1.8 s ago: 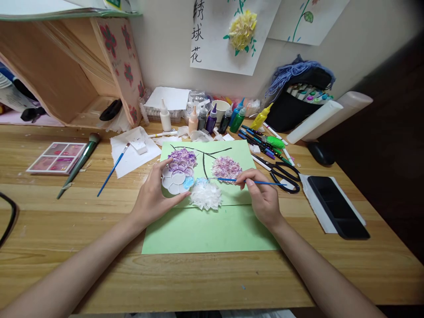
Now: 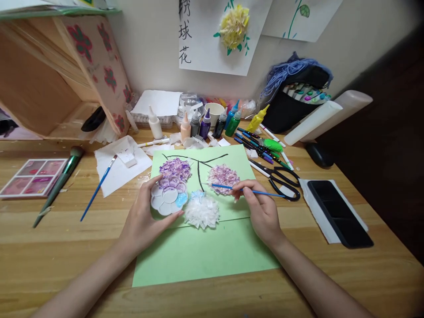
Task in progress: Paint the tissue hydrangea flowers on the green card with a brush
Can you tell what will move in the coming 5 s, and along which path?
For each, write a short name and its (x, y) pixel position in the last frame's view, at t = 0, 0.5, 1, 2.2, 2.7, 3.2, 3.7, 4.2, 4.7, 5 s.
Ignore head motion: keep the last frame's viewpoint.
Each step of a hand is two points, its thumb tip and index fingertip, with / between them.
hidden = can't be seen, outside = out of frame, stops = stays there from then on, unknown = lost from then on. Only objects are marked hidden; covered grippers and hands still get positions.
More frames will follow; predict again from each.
thin blue paintbrush: (246, 191) (247, 194) (245, 192) (232, 215) (252, 198) (248, 196) (249, 194) (245, 196) (245, 196) (249, 195)
right hand: (245, 186)/(234, 190) (244, 192)/(231, 197) (245, 189)/(232, 195) (227, 215)/(215, 216) (247, 194)/(233, 198) (245, 194)/(231, 198) (247, 190)/(234, 195) (244, 192)/(232, 195) (243, 193)/(231, 196) (246, 193)/(235, 193)

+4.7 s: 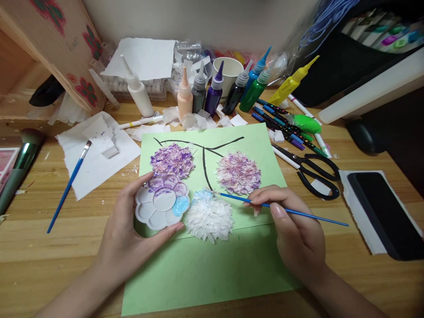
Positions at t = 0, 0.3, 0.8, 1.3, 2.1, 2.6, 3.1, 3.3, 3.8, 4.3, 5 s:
white flower-shaped paint palette: (162, 202) (162, 201) (160, 200) (169, 218) (169, 215) (162, 200) stops
thin blue paintbrush: (278, 208) (285, 208) (285, 233) (294, 280) (305, 284) (294, 205) (293, 206) (289, 206) (300, 205) (306, 205) (302, 207)
left hand: (178, 219)/(150, 174) (178, 217)/(152, 172) (176, 214)/(149, 173) (186, 235)/(156, 187) (185, 231)/(157, 186) (177, 214)/(151, 174) stops
right hand: (274, 202)/(254, 205) (279, 202)/(261, 202) (279, 230)/(260, 230) (295, 278)/(261, 278) (300, 276)/(270, 282) (297, 195)/(280, 203) (290, 197)/(273, 204) (288, 199)/(270, 205) (299, 195)/(280, 205) (302, 194)/(284, 206) (299, 195)/(284, 205)

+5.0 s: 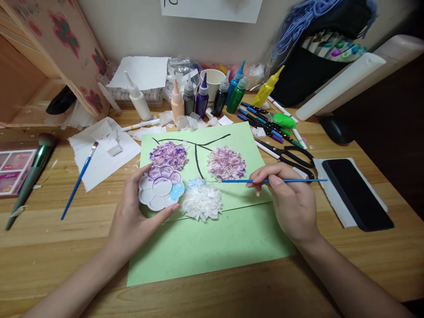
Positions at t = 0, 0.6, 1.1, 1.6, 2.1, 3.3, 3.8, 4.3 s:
white flower-shaped paint palette: (161, 188) (161, 189) (161, 188) (161, 189) (167, 195) (159, 185) stops
thin blue paintbrush: (269, 181) (266, 179) (268, 179) (270, 181) (264, 194) (274, 187) (274, 185) (275, 190)
left hand: (174, 200)/(152, 165) (174, 200)/(152, 165) (174, 200)/(151, 165) (174, 201)/(152, 166) (180, 210)/(156, 171) (170, 195)/(150, 166) stops
right hand: (267, 173)/(256, 181) (265, 172)/(253, 180) (266, 172)/(254, 182) (267, 173)/(255, 184) (270, 189)/(253, 196) (270, 174)/(262, 194) (279, 172)/(262, 191) (277, 177)/(261, 194)

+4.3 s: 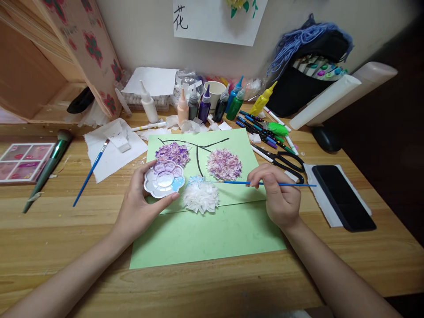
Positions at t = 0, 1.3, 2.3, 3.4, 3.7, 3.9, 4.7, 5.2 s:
white flower-shaped paint palette: (164, 179) (164, 180) (170, 189) stops
thin blue paintbrush: (265, 184) (270, 186) (278, 182) (261, 181) (259, 181) (264, 180) stops
left hand: (175, 190)/(158, 162) (176, 190)/(159, 162) (182, 203)/(163, 165) stops
right hand: (267, 173)/(253, 188) (273, 177)/(255, 190) (275, 172)/(263, 182) (262, 171)/(251, 180) (261, 170)/(251, 181) (264, 170)/(253, 180) stops

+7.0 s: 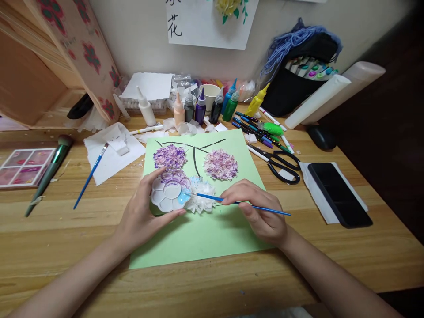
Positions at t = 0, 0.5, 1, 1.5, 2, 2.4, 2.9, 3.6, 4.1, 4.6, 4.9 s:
thin blue paintbrush: (240, 204) (248, 199) (264, 183) (263, 184) (242, 202) (243, 202) (241, 205) (259, 195) (264, 170) (260, 172) (260, 172)
right hand: (240, 205)/(221, 207) (248, 197)/(230, 203) (265, 172)/(249, 187) (262, 174)/(247, 187) (244, 197)/(228, 208) (245, 197)/(229, 209) (241, 204)/(224, 211) (256, 189)/(240, 194) (261, 162)/(255, 169) (255, 164)/(250, 173) (255, 164)/(249, 172)

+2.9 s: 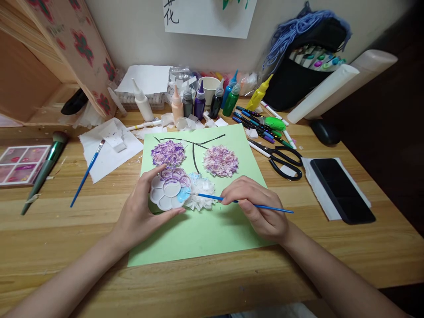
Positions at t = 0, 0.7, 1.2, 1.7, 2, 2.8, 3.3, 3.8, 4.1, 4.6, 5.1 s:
thin blue paintbrush: (241, 203) (260, 192) (265, 166) (261, 168) (261, 168) (265, 169) (264, 171) (260, 173) (261, 173) (263, 172) (265, 172)
right hand: (241, 202)/(224, 209) (257, 186)/(240, 192) (262, 158)/(256, 166) (256, 160)/(250, 169) (256, 161)/(249, 169) (260, 162)/(251, 172) (260, 164)/(251, 174) (256, 166)/(247, 176) (259, 166)/(248, 176) stops

